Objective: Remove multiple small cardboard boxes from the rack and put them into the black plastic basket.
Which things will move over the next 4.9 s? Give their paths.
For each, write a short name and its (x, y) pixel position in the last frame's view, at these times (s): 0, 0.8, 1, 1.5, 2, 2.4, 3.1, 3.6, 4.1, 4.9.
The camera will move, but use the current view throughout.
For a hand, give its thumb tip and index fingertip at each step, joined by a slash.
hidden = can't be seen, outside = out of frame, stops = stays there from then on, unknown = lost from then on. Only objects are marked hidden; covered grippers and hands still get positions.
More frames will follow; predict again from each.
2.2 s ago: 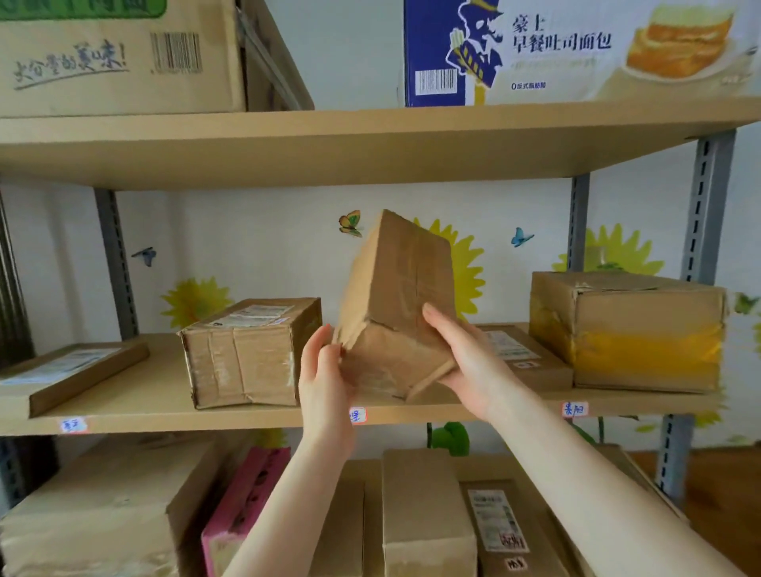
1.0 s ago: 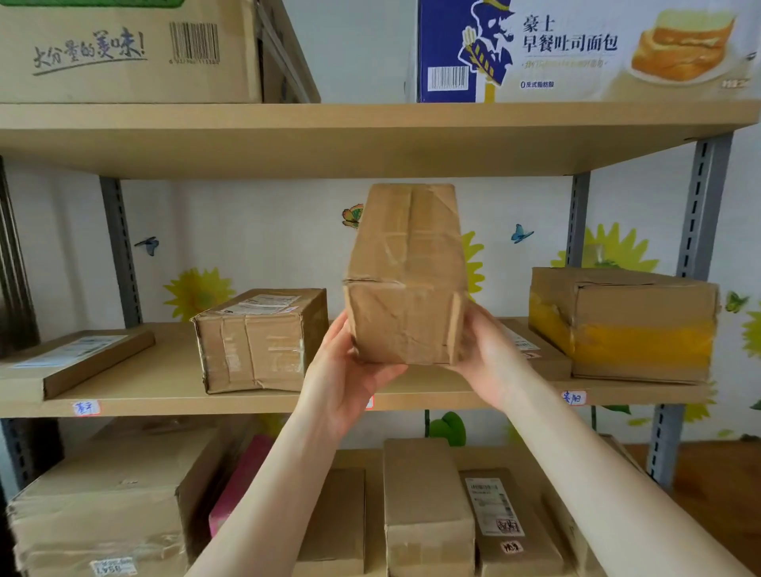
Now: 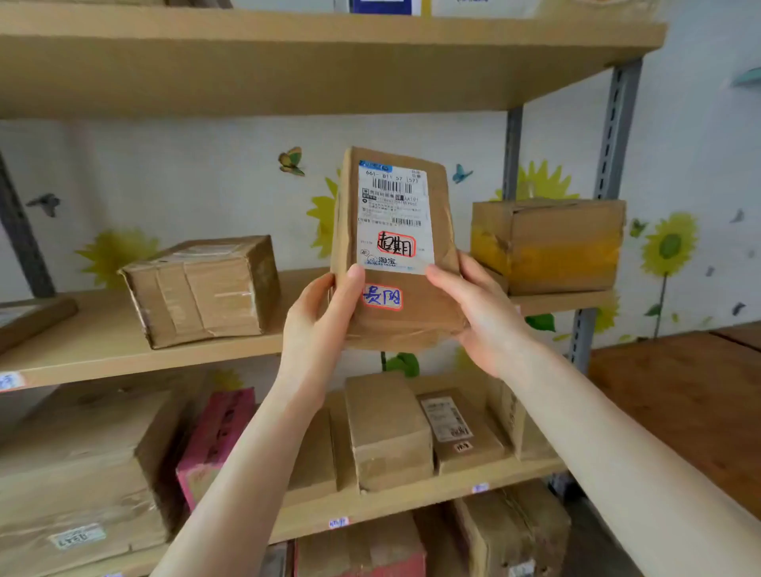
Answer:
cardboard box with blue-striped label: (398, 247) hidden hidden outside outside outside outside stops
flat cardboard box with white label: (476, 274) (476, 274) (476, 274) (476, 274) (476, 274) (476, 274) (476, 274) (476, 274) (476, 274) (442, 264)

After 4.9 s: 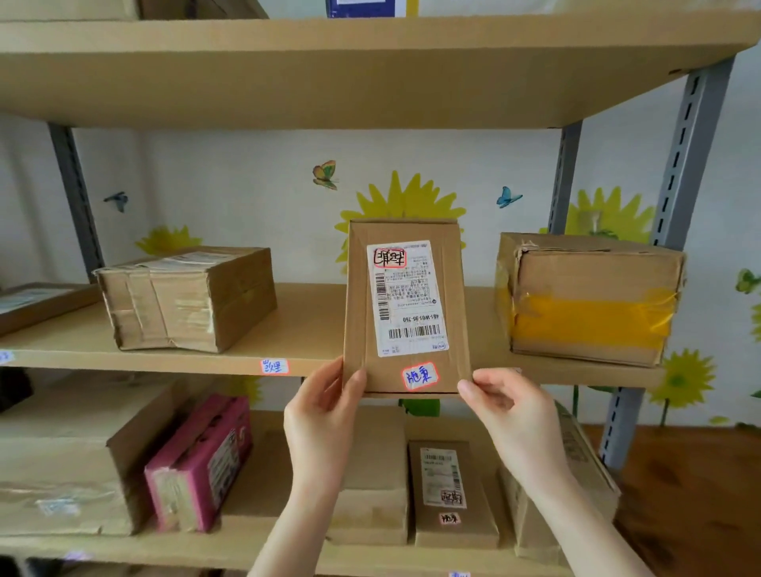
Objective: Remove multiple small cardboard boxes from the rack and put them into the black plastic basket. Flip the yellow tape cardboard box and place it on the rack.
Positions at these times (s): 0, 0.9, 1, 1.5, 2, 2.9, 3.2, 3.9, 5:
flat cardboard box with white label: (407, 306) outside hidden hidden hidden hidden hidden hidden hidden
cardboard box with yellow tape: (589, 297) (589, 297) (589, 297) (589, 297) (589, 297) (589, 297) (589, 297) (589, 297) (476, 256)
left hand: (359, 374)/(354, 358) outside outside unknown

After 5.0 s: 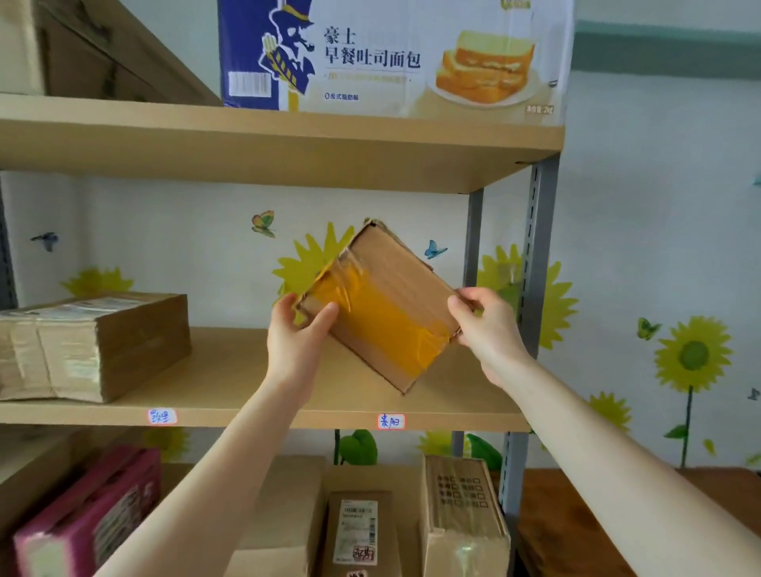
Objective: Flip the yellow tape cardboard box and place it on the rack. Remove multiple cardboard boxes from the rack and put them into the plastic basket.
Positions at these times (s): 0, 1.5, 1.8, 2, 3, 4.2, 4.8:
cardboard box with yellow tape: (380, 306) (423, 311) (461, 347) (471, 350) (478, 343) stops
cardboard box with black printed characters: (464, 521) (464, 521) (464, 521) (464, 521) (462, 529) (411, 513) (418, 525)
left hand: (333, 300)/(301, 288) (353, 309)/(358, 315) (429, 358)/(404, 317) (429, 371)/(411, 323) (432, 525)/(428, 526) (354, 523)/(348, 519) (381, 529)/(380, 524)
right hand: (451, 294)/(454, 286) (496, 332)/(479, 328) (519, 350)/(504, 342) (523, 369)/(512, 355) (496, 517)/(496, 544) (472, 529)/(451, 529) (477, 562)/(466, 556)

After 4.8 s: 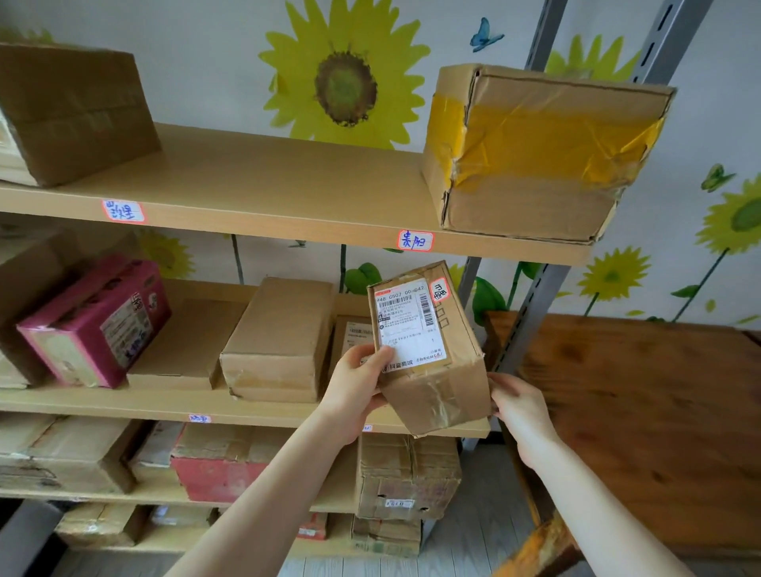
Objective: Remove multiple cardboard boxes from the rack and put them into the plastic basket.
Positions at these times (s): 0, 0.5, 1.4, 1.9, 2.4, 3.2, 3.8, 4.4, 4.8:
cardboard box with black printed characters: (428, 347) (468, 353) stops
flat cardboard box with white label: (353, 339) (353, 339) (353, 339) (353, 346) (363, 341) outside outside outside outside
left hand: (393, 348)/(391, 344) (440, 330)/(445, 342) (365, 365)/(368, 364) (345, 374)/(343, 378) (325, 393)/(325, 377) outside outside outside outside
right hand: (484, 382)/(472, 375) (505, 377)/(493, 371) (457, 422)/(450, 419) (397, 380)/(409, 374) (399, 404)/(409, 387) outside unknown

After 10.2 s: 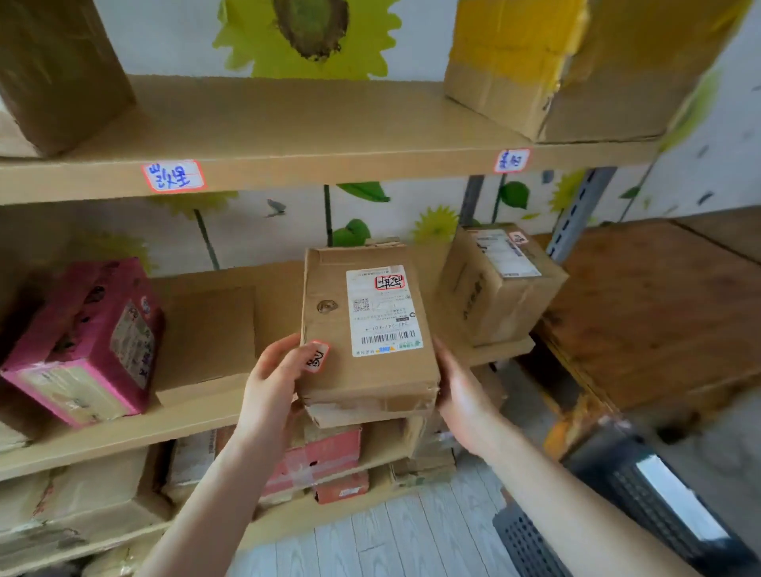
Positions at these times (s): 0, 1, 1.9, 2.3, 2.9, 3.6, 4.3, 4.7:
cardboard box with round stamp and label: (366, 333) outside outside outside outside hidden hidden hidden
left hand: (314, 344)/(312, 332) outside outside outside outside outside (123, 479)/(130, 493) (168, 373)/(147, 378)

